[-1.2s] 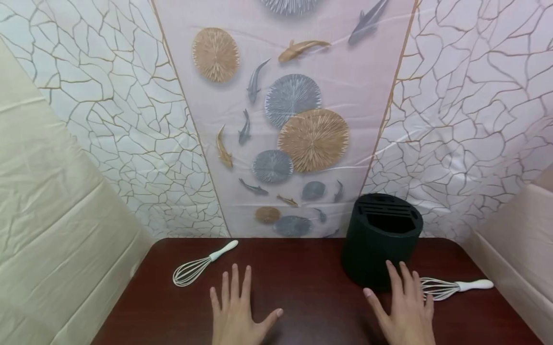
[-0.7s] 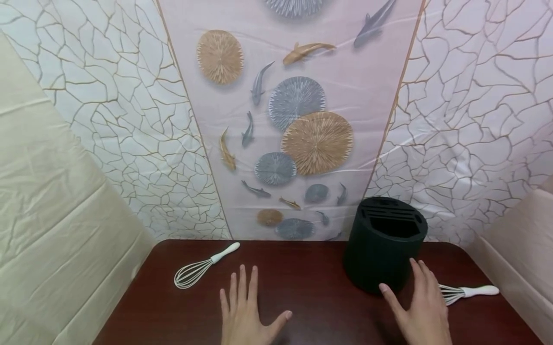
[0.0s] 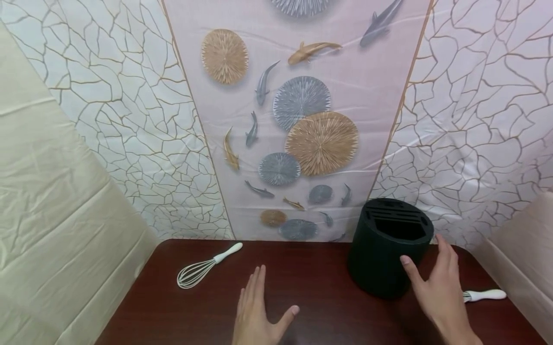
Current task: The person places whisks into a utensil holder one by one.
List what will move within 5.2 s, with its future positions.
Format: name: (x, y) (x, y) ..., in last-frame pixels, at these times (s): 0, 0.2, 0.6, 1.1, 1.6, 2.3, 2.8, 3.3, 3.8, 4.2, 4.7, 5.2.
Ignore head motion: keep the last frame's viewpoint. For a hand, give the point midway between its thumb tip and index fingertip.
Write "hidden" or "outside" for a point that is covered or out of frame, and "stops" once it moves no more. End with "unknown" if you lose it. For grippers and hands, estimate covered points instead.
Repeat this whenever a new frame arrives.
dark green cylindrical utensil holder: (390, 248) (390, 248) (390, 248) (389, 249) (389, 250) (385, 253) (376, 257) (370, 261) (364, 263) (361, 264) (348, 264) (332, 262)
left hand: (285, 283) (288, 282) (296, 284) (307, 286) (316, 283) (342, 273) (352, 263) (354, 253) (349, 252) (344, 254) (332, 253) (315, 253)
right hand: (428, 243) (430, 235) (434, 225) (437, 223) (436, 226) (426, 223) (416, 226) (407, 228) (396, 235) (390, 239) (377, 239) (358, 237)

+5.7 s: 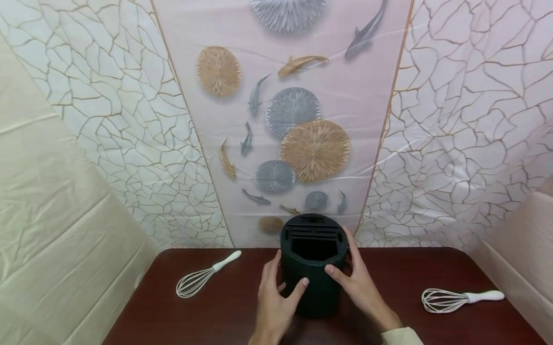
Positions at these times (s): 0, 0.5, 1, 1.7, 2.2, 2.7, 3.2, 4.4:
left hand: (298, 259) (293, 260) (291, 257) (292, 255) (291, 255) (286, 255) (261, 254) (196, 270)
right hand: (339, 242) (333, 239) (333, 233) (335, 228) (323, 232) (323, 233) unknown

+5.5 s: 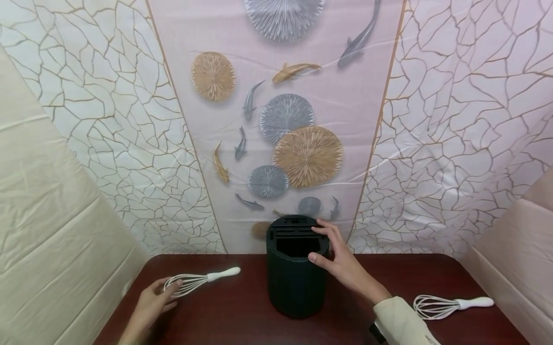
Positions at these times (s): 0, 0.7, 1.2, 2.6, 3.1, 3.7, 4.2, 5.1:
white whisk: (202, 279) (201, 296) (201, 290) (220, 274) (227, 265) (233, 253) (236, 241) (251, 218)
left hand: (185, 277) (189, 272) (197, 269) (220, 251) (227, 243) (236, 235) (243, 221) (255, 201)

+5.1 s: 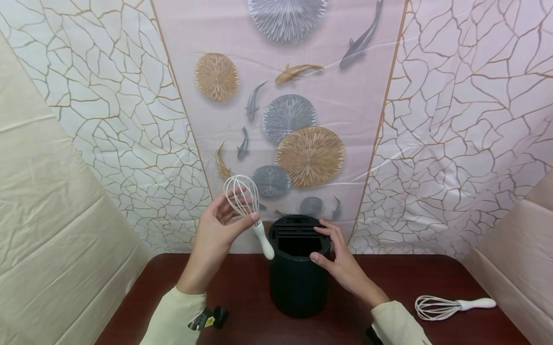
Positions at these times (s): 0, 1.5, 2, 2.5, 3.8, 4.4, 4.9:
white whisk: (253, 217) (277, 227) (284, 234) (287, 241) stops
left hand: (257, 201) (282, 203) (293, 217) (297, 229) (300, 236) (296, 231) (287, 231)

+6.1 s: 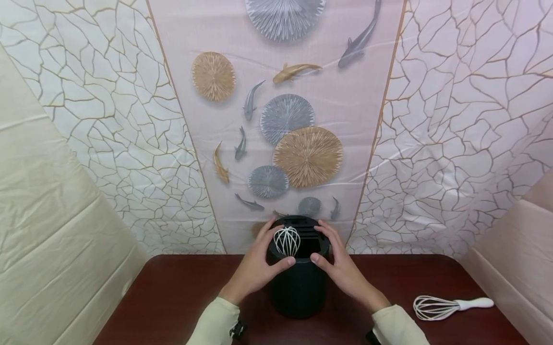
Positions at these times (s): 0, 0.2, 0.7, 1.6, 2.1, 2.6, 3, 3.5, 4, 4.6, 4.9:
white whisk: (453, 306) (453, 306) (453, 306) (453, 306) (453, 306) (445, 308) (444, 316) (437, 318) (420, 316) (401, 314) (397, 309)
right hand: (318, 238) (320, 238) (349, 247) (417, 253) (437, 274) (439, 305) (435, 303) (428, 304) unknown

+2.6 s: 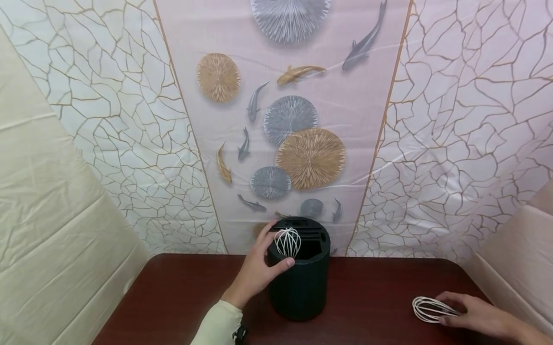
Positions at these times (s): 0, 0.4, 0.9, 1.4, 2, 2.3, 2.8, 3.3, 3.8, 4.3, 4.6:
white whisk: (448, 312) (446, 321) (439, 322) (422, 320) (403, 318) (398, 312) (392, 299) (384, 285) (381, 278) (379, 272) (376, 266)
right hand: (441, 310) (437, 307) (430, 308) unknown

